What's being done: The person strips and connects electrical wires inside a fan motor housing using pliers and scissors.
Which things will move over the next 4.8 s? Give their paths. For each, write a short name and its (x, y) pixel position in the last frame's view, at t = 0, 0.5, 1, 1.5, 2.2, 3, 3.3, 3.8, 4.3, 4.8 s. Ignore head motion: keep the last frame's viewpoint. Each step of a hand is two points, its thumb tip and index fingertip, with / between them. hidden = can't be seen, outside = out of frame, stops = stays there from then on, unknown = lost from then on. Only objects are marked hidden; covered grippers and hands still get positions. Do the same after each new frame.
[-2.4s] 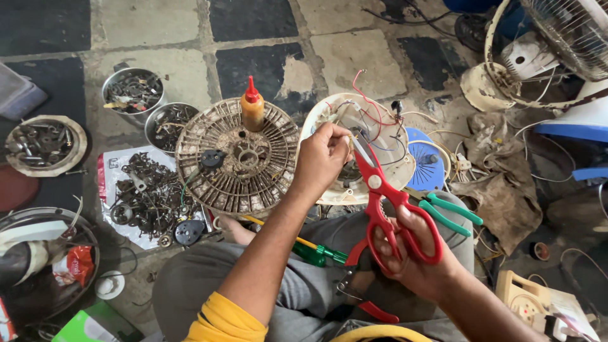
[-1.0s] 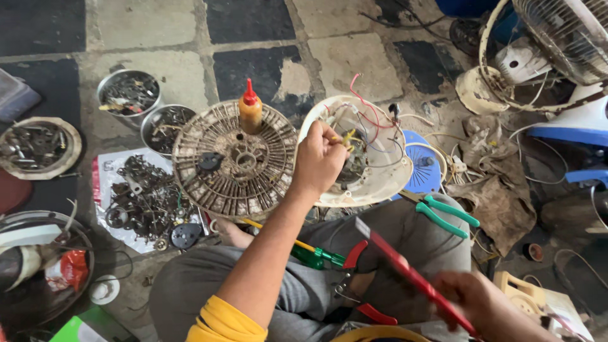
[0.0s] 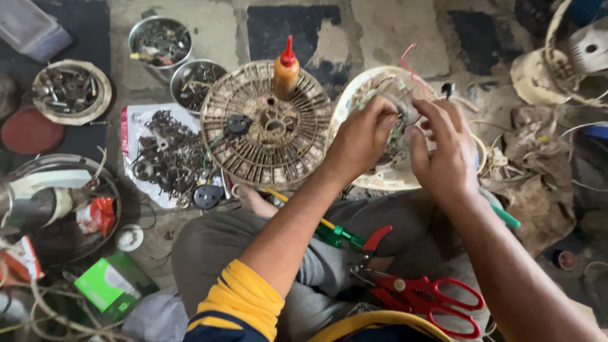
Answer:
right hand: (414, 135)/(415, 109) (403, 123)/(407, 113) (405, 126)/(409, 118) (410, 120)/(410, 126) (404, 125)/(409, 104) (423, 110)/(421, 107) (399, 124)/(404, 117) (412, 122)/(412, 122) (413, 118)/(411, 117) (412, 123)/(405, 118)

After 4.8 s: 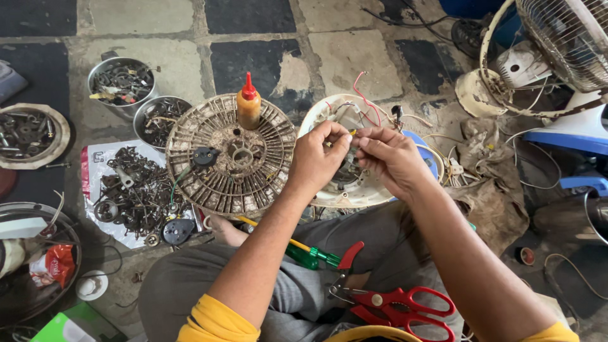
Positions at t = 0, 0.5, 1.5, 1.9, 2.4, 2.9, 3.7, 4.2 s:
red-handled scissors: (398, 305) (398, 305) (398, 305) (398, 305) (389, 307) (427, 306) (406, 296) (433, 303)
thin yellow wire: (352, 136) (351, 139) (349, 142) (347, 139) (346, 150) stops
left hand: (347, 138)/(344, 135) (349, 140)/(347, 136) (349, 143)/(343, 142) (341, 137)/(341, 131) (341, 133)/(349, 124) (340, 127)/(345, 124) (339, 130)/(343, 126) (342, 130)/(346, 117)
right hand: (366, 139)/(360, 135) (358, 133)/(362, 132) (358, 135)/(364, 121) (406, 147)/(410, 140) (389, 321)/(382, 298) (416, 301)/(416, 286) (378, 240)/(373, 227) (444, 311)/(441, 298)

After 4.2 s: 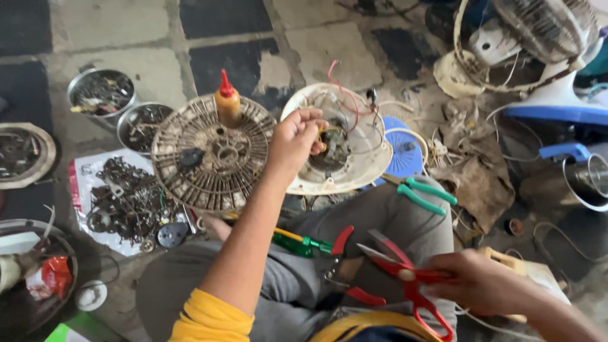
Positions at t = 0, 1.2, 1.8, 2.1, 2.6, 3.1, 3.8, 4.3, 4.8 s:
red-handled scissors: (416, 280) (425, 128) (356, 103) (360, 93) (374, 87) (355, 117) (360, 129) (403, 116) (359, 116)
left hand: (317, 124)/(320, 112) (327, 132)/(323, 115) (311, 126)/(317, 121) (313, 128)/(318, 121) (318, 132)/(319, 124) (326, 135)/(325, 130) (326, 138)/(330, 140) (330, 136)/(330, 138) (323, 141)/(326, 137)
right hand: (427, 287)/(425, 276) (413, 126)/(411, 117) (338, 121)/(328, 107) (336, 117)/(325, 104) (349, 112)/(347, 93) (332, 133)/(344, 132) (335, 139)/(343, 131) (394, 85)/(398, 100) (344, 145)/(335, 120)

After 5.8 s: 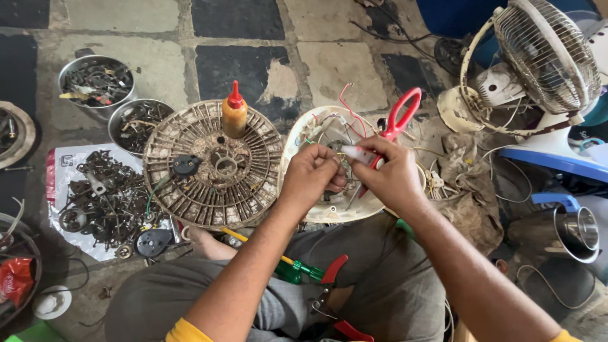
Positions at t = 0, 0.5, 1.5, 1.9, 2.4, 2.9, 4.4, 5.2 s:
red-handled scissors: (383, 147) (381, 133) (377, 154) (397, 115) (371, 124) (434, 111) (357, 180) (359, 176)
thin yellow wire: (341, 157) (345, 160) (343, 162) (335, 155) (335, 158) (327, 153) stops
left hand: (336, 159)/(338, 160) (340, 160)/(345, 157) (340, 163)/(340, 157) (330, 157)/(332, 151) (329, 162)/(335, 157) (324, 154)/(327, 150) stops
right hand: (357, 165)/(356, 150) (362, 170)/(353, 154) (352, 168)/(353, 161) (363, 148)/(368, 125) (344, 169)/(343, 140) (372, 169)/(382, 130) (347, 147)/(343, 160) (340, 152)/(340, 153)

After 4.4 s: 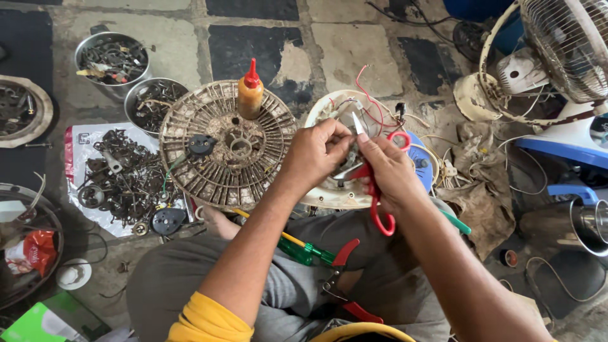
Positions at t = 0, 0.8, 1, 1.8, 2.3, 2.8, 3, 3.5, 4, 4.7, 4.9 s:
red-handled scissors: (377, 169) (379, 165) (378, 165) (375, 156) (402, 156) (430, 278) (431, 278) (431, 287) (387, 164) (365, 153) (366, 154)
thin yellow wire: (350, 139) (349, 140) (349, 141) (345, 141) (342, 133) (340, 137) (350, 141) (353, 143) (354, 143) (331, 139) (333, 139)
left hand: (350, 141)/(346, 136) (346, 139)/(342, 138) (346, 140)/(342, 140) (340, 135)/(341, 134) (340, 132)/(339, 131) (335, 132)/(335, 131) (340, 133)/(342, 133) (344, 132)/(345, 133) (338, 135)/(343, 134) stops
right hand: (368, 135)/(362, 149) (360, 140)/(359, 141) (359, 136)/(358, 139) (353, 136)/(352, 141) (378, 134)/(380, 143) (426, 291)/(425, 248) (431, 297)/(439, 255) (438, 318)/(442, 278) (373, 196)/(394, 162) (357, 187)/(386, 130) (356, 187)/(384, 131)

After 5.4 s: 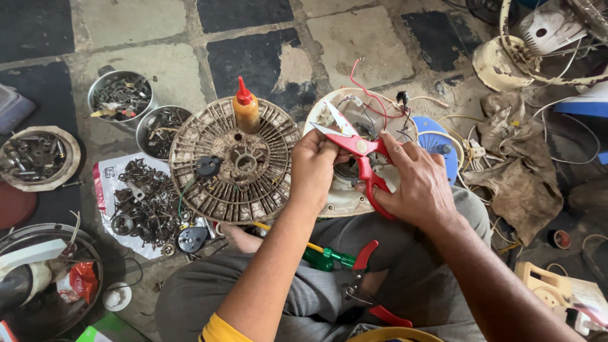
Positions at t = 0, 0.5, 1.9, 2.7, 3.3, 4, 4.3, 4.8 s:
red-handled scissors: (369, 154) (368, 156) (371, 152) (377, 158) (373, 160) (372, 152) (422, 153) (458, 265)
thin yellow wire: (334, 143) (332, 142) (337, 142) (341, 150) (343, 146) (346, 140) (355, 150) (357, 155)
left hand: (337, 136)/(344, 133) (338, 137)/(346, 131) (349, 142)/(357, 135) (347, 142)/(354, 133) (347, 139)/(353, 135) (352, 139)/(360, 141) (350, 140)/(356, 143) (353, 142)/(357, 134)
right hand: (365, 188)/(385, 131) (370, 190)/(389, 131) (367, 180)/(383, 110) (364, 191)/(396, 134) (368, 191)/(391, 139) (370, 181)/(392, 139) (404, 185)/(431, 158) (473, 265)/(472, 236)

